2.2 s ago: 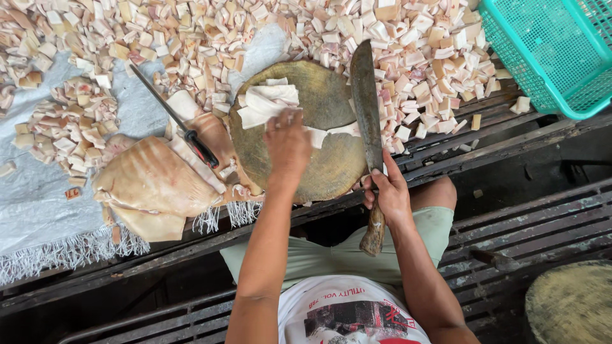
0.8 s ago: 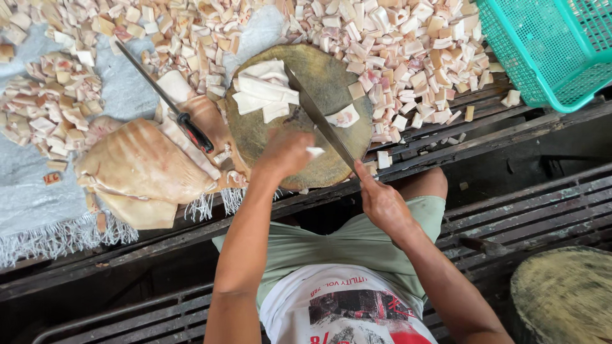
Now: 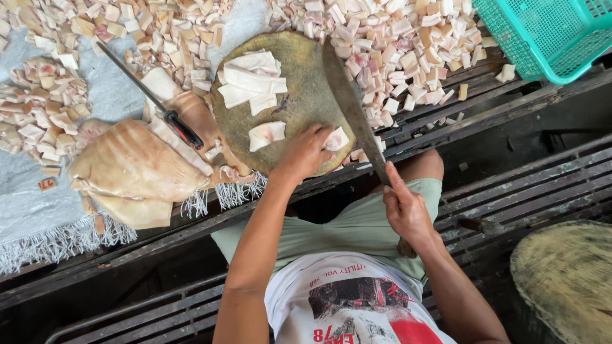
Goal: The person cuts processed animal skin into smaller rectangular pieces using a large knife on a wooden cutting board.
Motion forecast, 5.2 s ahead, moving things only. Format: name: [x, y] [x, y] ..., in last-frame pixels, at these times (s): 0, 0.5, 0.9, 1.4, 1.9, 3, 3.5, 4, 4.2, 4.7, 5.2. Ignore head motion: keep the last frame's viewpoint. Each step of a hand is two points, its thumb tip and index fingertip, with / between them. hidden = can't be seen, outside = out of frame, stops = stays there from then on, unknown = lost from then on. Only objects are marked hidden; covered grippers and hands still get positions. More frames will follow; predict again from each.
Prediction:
large machete knife: [361, 129] [381, 98] [372, 99] [348, 125] [338, 139] [429, 99] [381, 103] [346, 123] [361, 117] [319, 152] [344, 120]
white skin strip with pink spot: [267, 135] [267, 135] [267, 135] [267, 135] [259, 126] [319, 147] [314, 151] [311, 158] [310, 159] [303, 161] hidden
left hand: [331, 156]/[330, 128] [312, 150]/[312, 142] [315, 148]/[314, 141] [315, 145]/[314, 140] [260, 144]/[244, 111] [308, 174]/[304, 157] [307, 174]/[303, 160] [308, 175]/[302, 162] [309, 177]/[301, 163] [271, 161]/[263, 154] [234, 86]/[242, 64]
right hand: [388, 193]/[391, 162] [395, 193]/[402, 167] [402, 192]/[411, 169] [391, 197]/[390, 169] [385, 205]/[379, 176] [417, 198]/[438, 181] [407, 199]/[416, 176] [395, 210]/[397, 183] [387, 215]/[389, 193] [375, 222]/[374, 189] [379, 178]/[381, 150]

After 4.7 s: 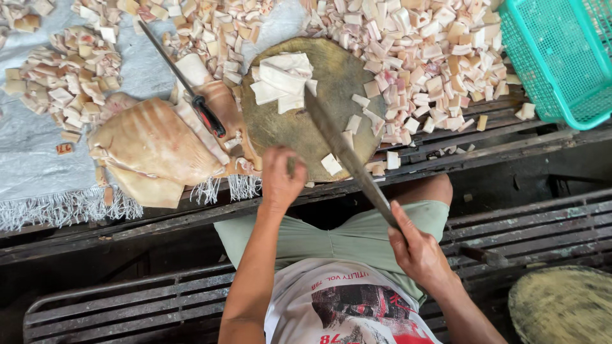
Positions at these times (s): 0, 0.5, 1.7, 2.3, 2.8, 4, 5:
large machete knife: [348, 158] [374, 132] [432, 115] [369, 134] [396, 115] [338, 164] [384, 126]
white skin strip: hidden hidden [346, 157] [338, 160] [333, 159] [339, 152] hidden
white skin strip: hidden hidden [283, 88] [283, 88] [283, 88] [283, 88] [342, 146]
left hand: [300, 159]/[294, 151] [276, 82]/[287, 63] [329, 177]/[326, 155] [326, 178]/[322, 165] [327, 176]/[321, 159] [281, 131]/[275, 114] [334, 146]/[332, 134]
right hand: [393, 234]/[398, 201] [400, 193]/[407, 166] [425, 206]/[443, 185] [397, 214]/[400, 188] [407, 207]/[419, 189] [394, 222]/[385, 193] [405, 187]/[411, 160]

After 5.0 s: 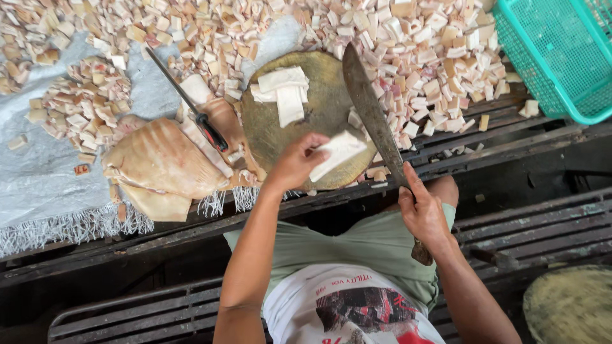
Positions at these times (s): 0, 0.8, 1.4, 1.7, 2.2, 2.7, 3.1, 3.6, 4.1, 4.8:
large machete knife: [379, 132] [353, 160] [351, 160] [402, 120] [388, 128] [344, 156] [365, 135] [368, 129] [382, 122] [388, 121]
white skin strip: [337, 155] [336, 175] [335, 171] [336, 168] [333, 172] [333, 167] hidden hidden hidden hidden
white skin strip: [281, 79] [281, 79] [281, 79] [281, 79] [281, 79] [281, 79] [290, 74] [293, 79] [341, 162] [333, 168]
left hand: [329, 154]/[327, 143] [319, 198]/[320, 182] [318, 191]/[323, 179] [323, 189]/[324, 180] [321, 187]/[322, 183] [303, 166]/[304, 161] [276, 95]/[279, 80] [290, 98]/[289, 71] [331, 181]/[329, 157] [326, 183]/[319, 167]
right hand: [403, 193]/[408, 165] [393, 224]/[391, 194] [391, 221]/[386, 192] [410, 215]/[424, 196] [406, 222]/[419, 199] [393, 233]/[389, 202] [401, 198]/[398, 171] [395, 188]/[397, 162] [416, 211]/[424, 182] [411, 223]/[423, 198]

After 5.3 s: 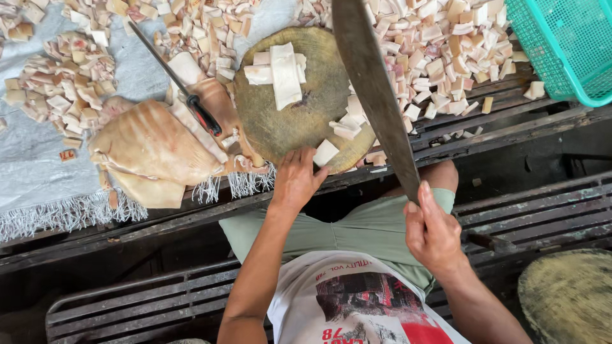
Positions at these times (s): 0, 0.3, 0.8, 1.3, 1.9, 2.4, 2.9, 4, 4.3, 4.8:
large machete knife: [378, 100] [331, 138] [348, 144] [365, 110] [368, 115] [359, 132] [350, 139] [338, 137] [343, 117] [350, 108]
long white skin strip: [285, 76] [285, 76] [285, 76] [292, 57] [342, 141] [336, 147] [333, 151] [322, 152] [322, 152] [327, 150]
left hand: [326, 169]/[314, 152] [323, 174]/[316, 162] [271, 110]/[255, 96] [296, 91]/[268, 57] [322, 170]/[323, 136] [303, 174]/[309, 157] [301, 173]/[311, 157] [303, 172]/[313, 157] [305, 170]/[310, 159] [334, 163]/[318, 156]
right hand: [410, 209]/[423, 182] [383, 209]/[375, 179] [401, 201]/[392, 172] [400, 169]/[398, 140] [406, 192]/[412, 160] [404, 199]/[400, 169] [393, 202]/[389, 171] [387, 205]/[382, 176] [390, 196]/[395, 192] [396, 194]/[397, 163]

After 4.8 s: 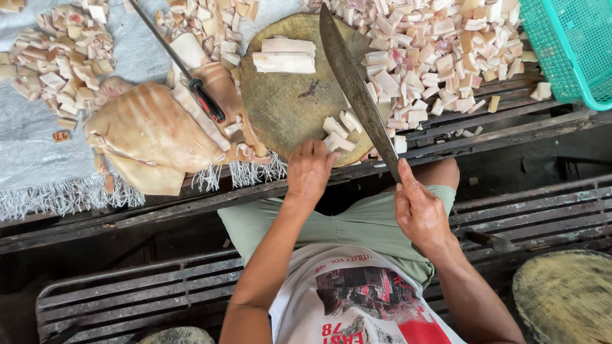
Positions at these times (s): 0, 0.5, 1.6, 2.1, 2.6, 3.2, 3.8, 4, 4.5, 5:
large machete knife: [361, 100] [334, 144] [389, 88] [370, 123] [349, 136] [344, 139] [351, 125] [362, 111] [336, 168] [384, 90]
long white skin strip: [336, 142] [326, 151] hidden hidden hidden hidden hidden hidden hidden hidden
thick white skin strip: [284, 63] [284, 63] [299, 82] [340, 140] [336, 144] [329, 151] [324, 151] [325, 148] [304, 150] hidden
left hand: [339, 156]/[323, 148] [330, 167]/[313, 149] [287, 84]/[284, 76] [332, 161]/[325, 136] [317, 168]/[317, 141] [303, 169]/[312, 154] [305, 168]/[311, 158] [305, 166]/[310, 158] [286, 137]/[277, 136] [286, 73]/[284, 45]
right hand: [402, 191]/[406, 160] [380, 208]/[376, 179] [412, 153]/[420, 127] [399, 196]/[405, 165] [394, 207]/[388, 177] [390, 205]/[385, 175] [399, 207]/[400, 178] [398, 206]/[409, 184] [389, 233]/[382, 201] [413, 160]/[417, 129]

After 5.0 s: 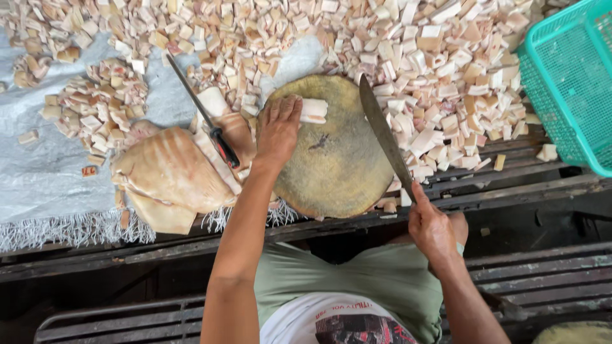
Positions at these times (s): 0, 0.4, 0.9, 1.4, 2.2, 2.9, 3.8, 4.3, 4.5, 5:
large machete knife: [387, 143] [390, 144] [368, 170] [358, 186] [387, 160] [332, 208] [385, 148] [380, 171] [377, 173] [371, 185]
pinkish skin strip: [308, 109] [306, 110] [343, 186] [337, 192] [331, 193] [328, 195] hidden hidden hidden hidden
ragged white skin strip: hidden hidden [299, 103] [299, 103] [299, 103] [299, 103] [323, 112] [347, 188] [350, 192] [344, 196]
flat white skin strip: hidden hidden [298, 114] [298, 114] [298, 114] [298, 114] [326, 120] [321, 121] stops
left hand: [297, 124]/[297, 100] [306, 130]/[310, 120] [333, 208]/[331, 182] [324, 206]/[321, 193] [327, 213]/[318, 198] [261, 154]/[253, 141] [311, 125]/[308, 115] [346, 202]/[341, 174] [337, 210]/[337, 196] [330, 209]/[332, 201]
right hand: [415, 210]/[418, 181] [415, 207]/[418, 180] [396, 240]/[403, 210] [399, 263]/[395, 230] [421, 268]/[434, 249] [393, 270]/[379, 242] [416, 212]/[417, 184] [407, 235]/[413, 205] [409, 251]/[415, 221] [409, 263]/[410, 233]

